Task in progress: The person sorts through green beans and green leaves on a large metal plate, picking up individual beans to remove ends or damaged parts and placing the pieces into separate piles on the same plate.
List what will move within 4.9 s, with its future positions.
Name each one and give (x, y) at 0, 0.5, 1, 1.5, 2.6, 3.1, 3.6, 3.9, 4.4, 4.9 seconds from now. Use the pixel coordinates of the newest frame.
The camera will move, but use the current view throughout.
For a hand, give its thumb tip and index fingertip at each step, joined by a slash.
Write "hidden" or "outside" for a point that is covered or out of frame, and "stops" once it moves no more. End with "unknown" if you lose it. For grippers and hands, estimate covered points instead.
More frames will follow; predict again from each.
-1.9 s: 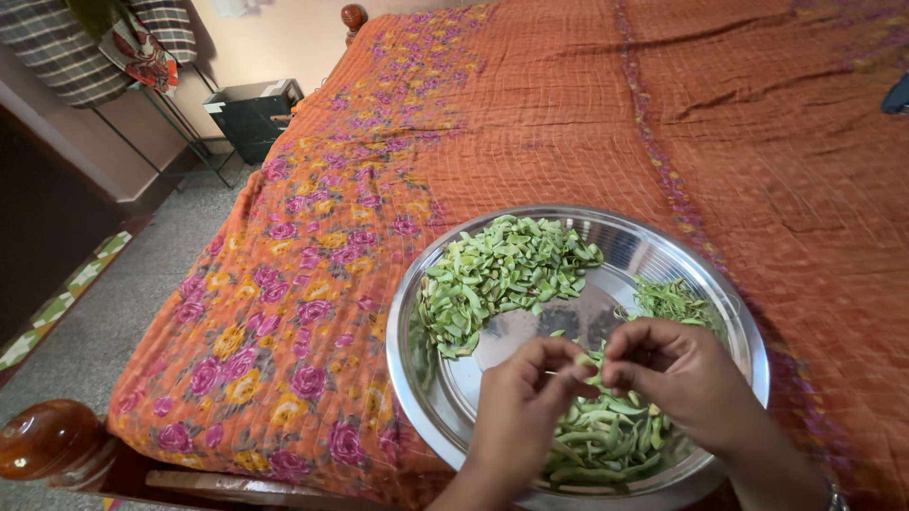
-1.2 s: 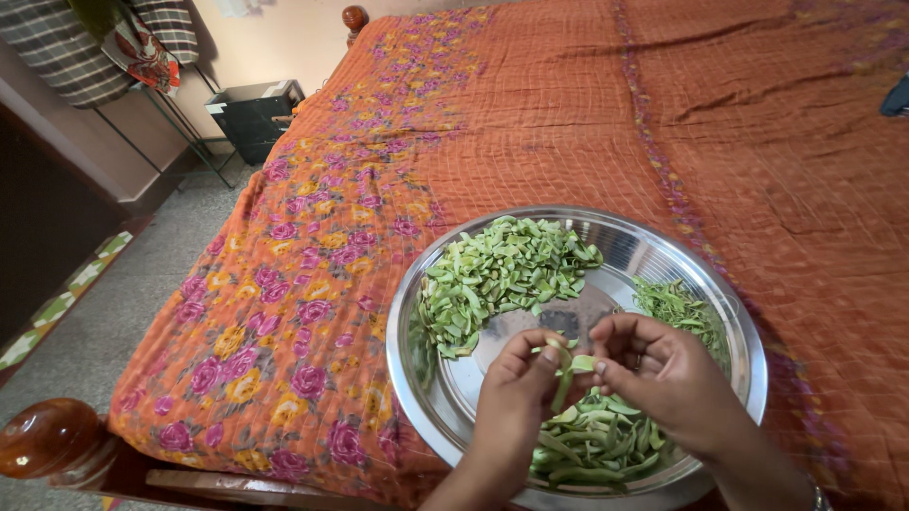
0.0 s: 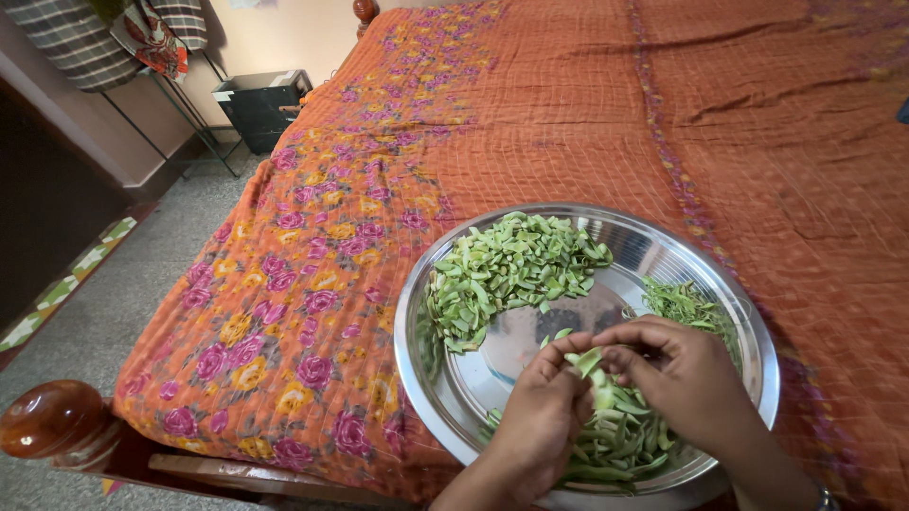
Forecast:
flat green bean pod: (587, 363) (608, 352) (595, 346) (593, 354) (608, 367) (605, 370) (601, 373) (599, 375) stops
left hand: (583, 364)/(591, 340) (572, 352)/(567, 345) (566, 350)/(569, 339) (587, 358)/(600, 363) (595, 389)/(604, 381) (604, 378)/(619, 362) (608, 390)/(614, 392) (593, 377)/(602, 400) (596, 368)/(611, 393) (589, 399)/(598, 395)
right hand: (611, 353)/(601, 341) (630, 330)/(619, 326) (605, 361)/(599, 347) (608, 365)/(600, 356) (601, 368)/(602, 357) (600, 376)/(598, 356) (602, 387)/(587, 346) (610, 396)/(602, 366) (609, 390)/(598, 366) (611, 387)/(596, 363)

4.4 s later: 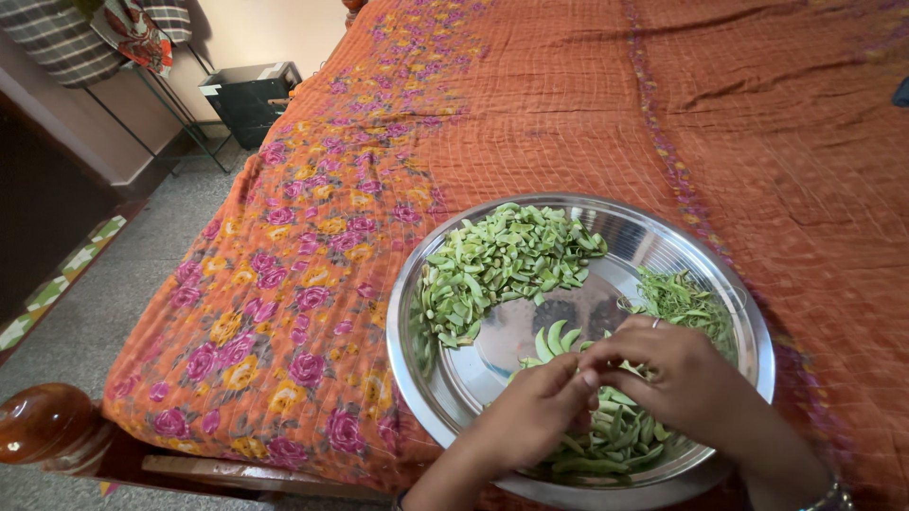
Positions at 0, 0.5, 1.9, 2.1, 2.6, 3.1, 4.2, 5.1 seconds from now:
flat green bean pod: (588, 369) (586, 372) (584, 358) (580, 351) (584, 347) (528, 323) (568, 372) hidden
left hand: (587, 360)/(603, 384) (580, 392)/(589, 387) (581, 351)/(595, 365) (571, 348)/(583, 356) (582, 353)/(587, 358) (517, 318)/(528, 314) (549, 343)/(585, 341) (419, 280)/(439, 262)
right hand: (601, 382)/(589, 359) (602, 379)/(587, 355) (698, 290)/(690, 290) (727, 282)/(720, 281) (604, 361)/(606, 344) (698, 314)/(683, 307) (624, 368)/(563, 346) (626, 375)/(621, 350)

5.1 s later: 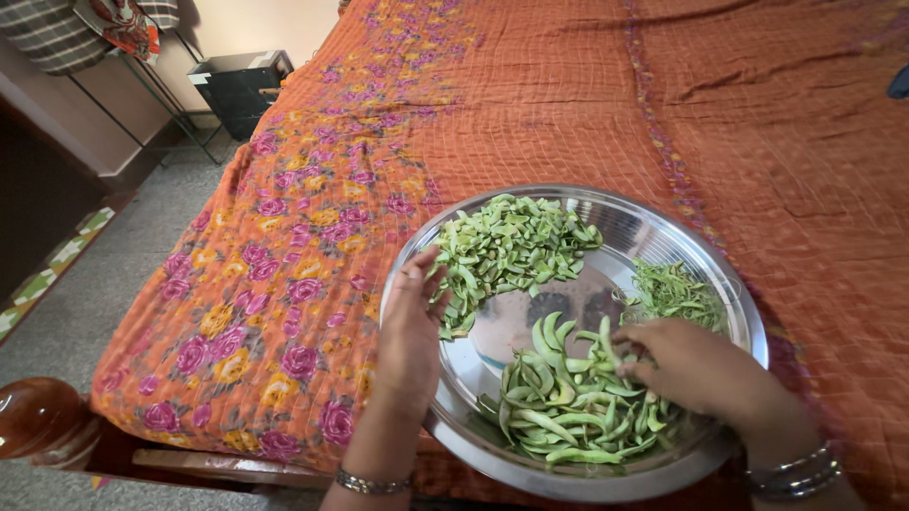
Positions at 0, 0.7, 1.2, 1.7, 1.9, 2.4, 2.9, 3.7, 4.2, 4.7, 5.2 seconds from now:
flat green bean pod: (608, 341) (593, 357) (582, 336) (593, 342) (610, 360) (578, 328) (566, 324) (575, 332) (609, 347) (565, 329) (538, 323)
left hand: (411, 271)/(431, 253) (584, 370)/(580, 351) (563, 351)/(559, 336) (568, 362)/(574, 352) (588, 370)/(588, 356) (553, 335)/(546, 317) (552, 329)/(539, 311) (555, 333)/(547, 321) (590, 354)/(586, 346) (559, 338)/(560, 320) (536, 320)/(550, 327)
right hand: (620, 367)/(615, 343) (599, 364)/(595, 339) (603, 335)/(598, 342) (609, 350)/(600, 348) (626, 350)/(614, 362) (701, 287)/(698, 284) (664, 297)/(663, 279) (599, 352)/(596, 333) (697, 302)/(703, 305) (669, 306)/(655, 286) (573, 377)/(573, 361)

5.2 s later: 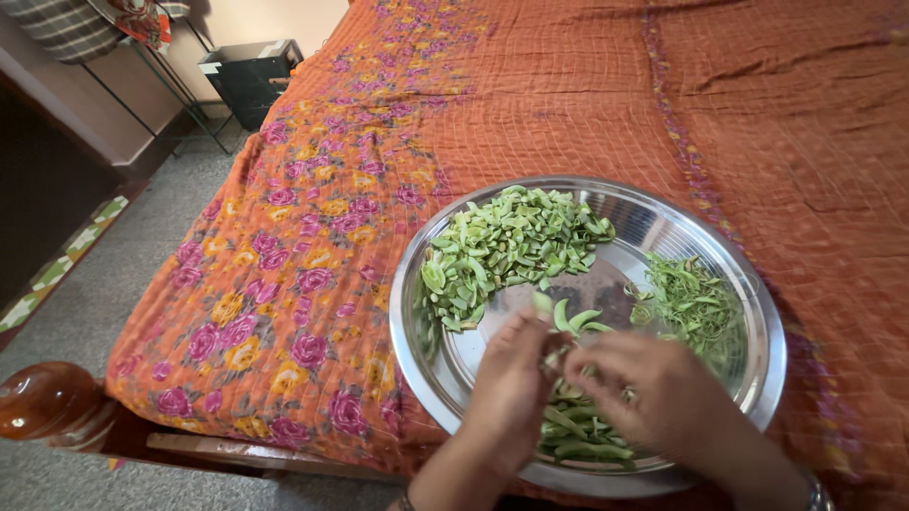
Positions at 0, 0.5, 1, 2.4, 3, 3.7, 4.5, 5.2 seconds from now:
flat green bean pod: (545, 315) (481, 311) (611, 339) (513, 324) (609, 319) (576, 342) stops
left hand: (544, 311)/(557, 319) (489, 298)/(485, 288) (607, 355)/(599, 307) (546, 311)/(547, 311) (566, 353)/(548, 316) (569, 341)/(567, 336) (563, 351)/(559, 358) (557, 378)/(565, 371)
right hand: (580, 368)/(580, 352) (727, 295)/(716, 266) (644, 333)/(634, 331) (614, 334)/(603, 339) (605, 329)/(587, 328) (584, 350)/(575, 352) (581, 356)/(576, 340) (650, 328)/(642, 336)

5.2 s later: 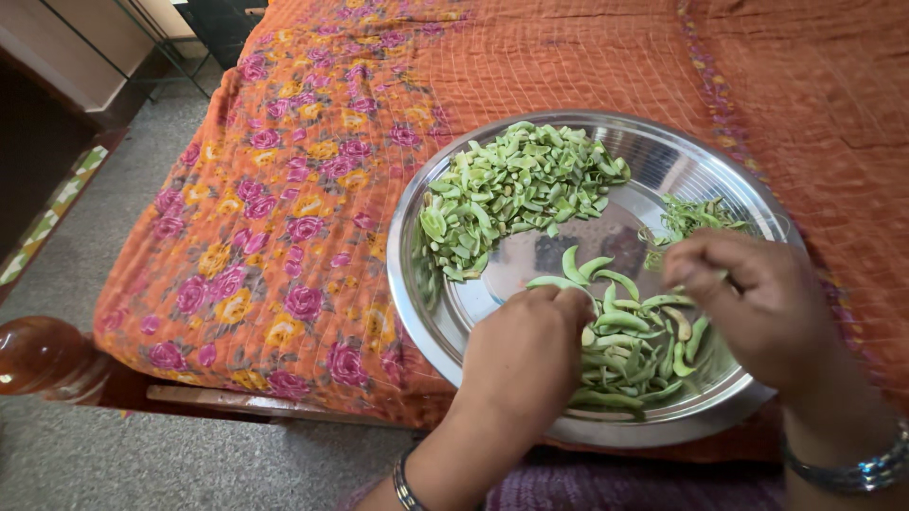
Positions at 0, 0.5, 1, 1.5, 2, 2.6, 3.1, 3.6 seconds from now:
flat green bean pod: (593, 294) (596, 295) (600, 288) (587, 310) (601, 288) (624, 294) (674, 275) (568, 293)
left hand: (571, 326)/(579, 319) (573, 320)/(572, 254) (588, 306)/(577, 288) (555, 317)/(554, 314) (588, 310)/(582, 315) (615, 297)/(626, 316) (582, 290)/(612, 284) (535, 267)/(571, 259)
right hand: (677, 271)/(667, 281) (618, 290)/(606, 277) (616, 298)/(605, 272) (599, 322)/(586, 290) (613, 310)/(604, 289) (746, 237)/(724, 248) (715, 230)/(669, 232) (728, 260)/(655, 248)

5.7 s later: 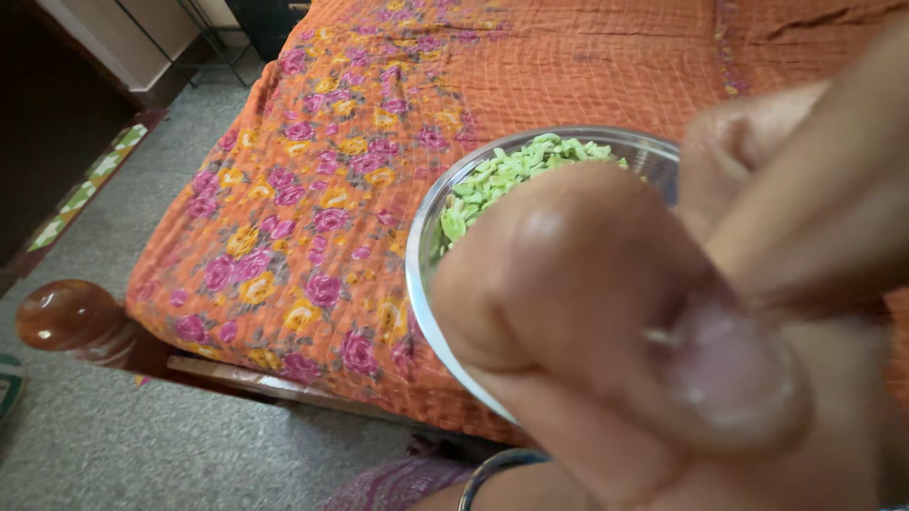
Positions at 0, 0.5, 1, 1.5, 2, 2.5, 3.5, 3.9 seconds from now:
flat green bean pod: hidden hidden hidden hidden hidden (613, 330) (592, 320) (605, 329)
right hand: (554, 136)/(552, 126) (506, 156)/(502, 142) (493, 171)/(485, 155) (617, 244)/(595, 219) (677, 344)/(653, 309) (634, 329)/(621, 312) (608, 324)/(604, 308) (634, 323)/(637, 318)

